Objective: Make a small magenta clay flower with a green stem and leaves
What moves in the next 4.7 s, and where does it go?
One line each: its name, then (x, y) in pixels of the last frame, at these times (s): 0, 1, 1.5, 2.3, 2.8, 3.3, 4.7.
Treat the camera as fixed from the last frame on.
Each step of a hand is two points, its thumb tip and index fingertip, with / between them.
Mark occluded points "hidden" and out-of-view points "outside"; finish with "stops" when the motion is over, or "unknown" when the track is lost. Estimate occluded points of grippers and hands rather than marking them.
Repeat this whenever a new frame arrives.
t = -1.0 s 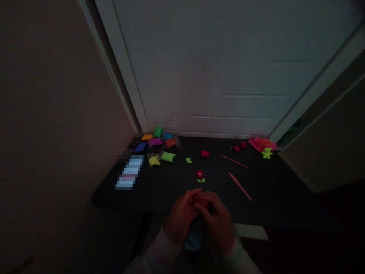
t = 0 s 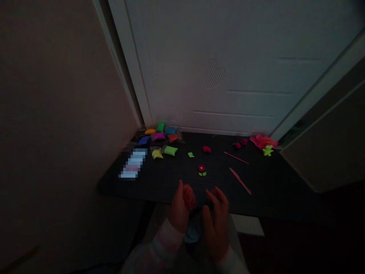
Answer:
orange-brown clay lump: (189, 199) (196, 183) (199, 180) (199, 185) stops
left hand: (183, 179)/(188, 198) (199, 179)/(198, 174) (205, 188)/(202, 175) (201, 183)/(201, 176) (200, 183)/(202, 180) (198, 180)/(195, 180) (199, 179)/(196, 178)
right hand: (207, 208)/(206, 193) (196, 183)/(194, 179) (203, 179)/(201, 178) (201, 184)/(199, 182) (201, 182)/(200, 180) (201, 182)/(198, 180) (201, 183)/(196, 180)

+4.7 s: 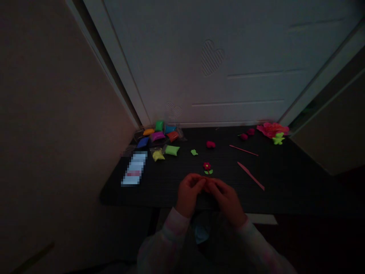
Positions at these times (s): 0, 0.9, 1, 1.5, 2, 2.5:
left hand: (206, 180)/(203, 179) (214, 191)/(214, 179) (214, 190)/(214, 182) (200, 174)/(216, 180) (187, 177)/(194, 198) (191, 178)/(194, 181)
right hand: (208, 184)/(203, 181) (212, 181)/(214, 183) (213, 180)/(214, 178) (200, 194)/(200, 195) (235, 210)/(229, 196) (235, 210)/(228, 197)

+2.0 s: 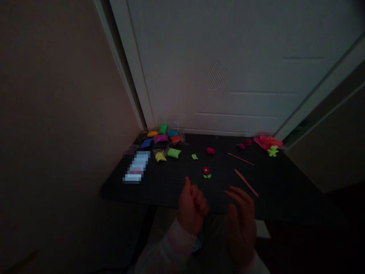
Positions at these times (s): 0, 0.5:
left hand: (188, 178)/(194, 197) (192, 179)/(195, 181)

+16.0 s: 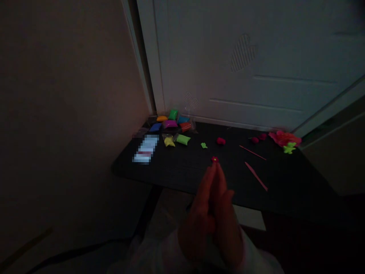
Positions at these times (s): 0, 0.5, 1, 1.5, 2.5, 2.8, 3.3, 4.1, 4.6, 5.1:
orange-brown clay lump: (210, 224) (211, 223) (209, 217) (205, 203) (222, 214) (225, 215) (220, 213) (217, 176) stops
left hand: (188, 200)/(205, 168) (188, 197)/(201, 166) (194, 191)/(210, 174) (188, 175)/(201, 170) (230, 226)/(225, 204) (233, 232)/(226, 204) (228, 229)/(223, 206) (219, 179)/(218, 171) (216, 180)/(219, 174) (217, 183)/(219, 174)
right hand: (208, 205)/(212, 179) (217, 202)/(209, 176) (220, 188)/(213, 169) (208, 218)/(213, 197) (224, 221)/(223, 204) (224, 222)/(224, 207) (223, 223)/(222, 209) (217, 182)/(217, 175) (217, 182)/(217, 176) (225, 162)/(222, 156)

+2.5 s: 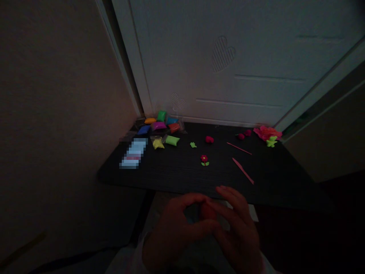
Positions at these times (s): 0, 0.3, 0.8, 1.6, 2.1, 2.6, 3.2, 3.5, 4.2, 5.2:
orange-brown clay lump: (208, 211) (211, 212) (207, 211) (207, 174) (207, 175) (207, 175) (204, 171) (203, 171) (203, 172) (205, 174)
small magenta clay flower with green leaves: (205, 160) (205, 160) (205, 160) (205, 160) (205, 160) (205, 160) (207, 155) (206, 161) (206, 164) (213, 160)
left hand: (215, 222)/(212, 201) (218, 228)/(212, 200) (214, 226)/(210, 203) (208, 176)/(207, 169) (206, 178)/(208, 172) (206, 181)/(209, 172) (203, 175)/(202, 167) (203, 176)/(203, 168) (203, 175)/(203, 169) (203, 180)/(205, 170)
right hand: (210, 218)/(208, 202) (211, 219)/(209, 205) (209, 220)/(208, 207) (207, 180)/(207, 173) (207, 180)/(206, 173) (213, 160)/(211, 154) (208, 154)/(209, 153) (208, 160)/(208, 156) (208, 162)/(208, 160) (206, 179)/(203, 173)

